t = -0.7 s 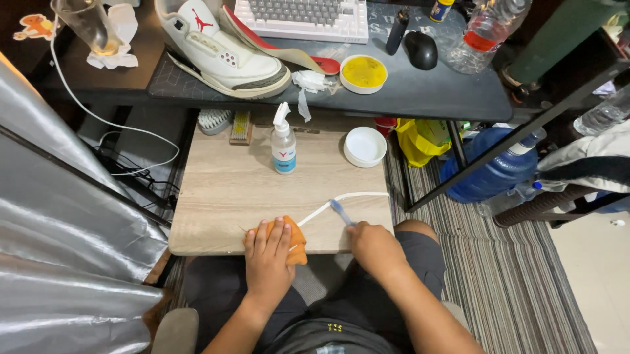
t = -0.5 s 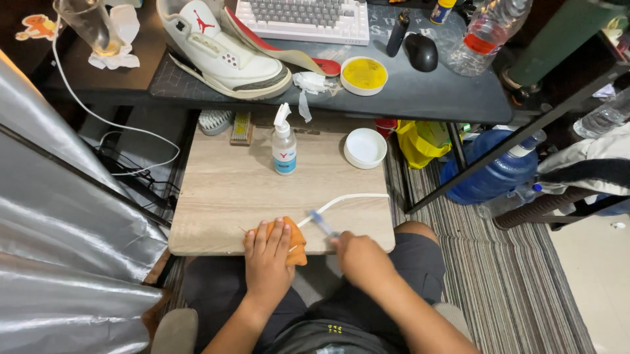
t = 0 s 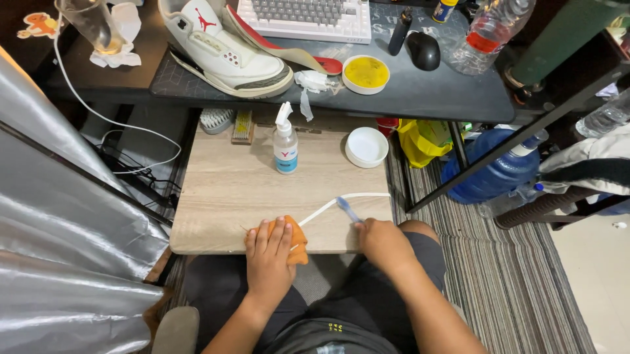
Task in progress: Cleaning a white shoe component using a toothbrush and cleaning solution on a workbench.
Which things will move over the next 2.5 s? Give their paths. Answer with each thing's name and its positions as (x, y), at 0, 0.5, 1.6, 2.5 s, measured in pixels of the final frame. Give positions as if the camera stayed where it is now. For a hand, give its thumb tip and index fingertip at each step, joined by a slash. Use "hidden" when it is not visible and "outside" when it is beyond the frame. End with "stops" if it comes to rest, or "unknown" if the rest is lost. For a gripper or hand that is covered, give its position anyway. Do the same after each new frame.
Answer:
blue toothbrush: (350, 212) (324, 227) (319, 229) (325, 228)
right hand: (357, 227)/(367, 236) (335, 240)/(345, 246) stops

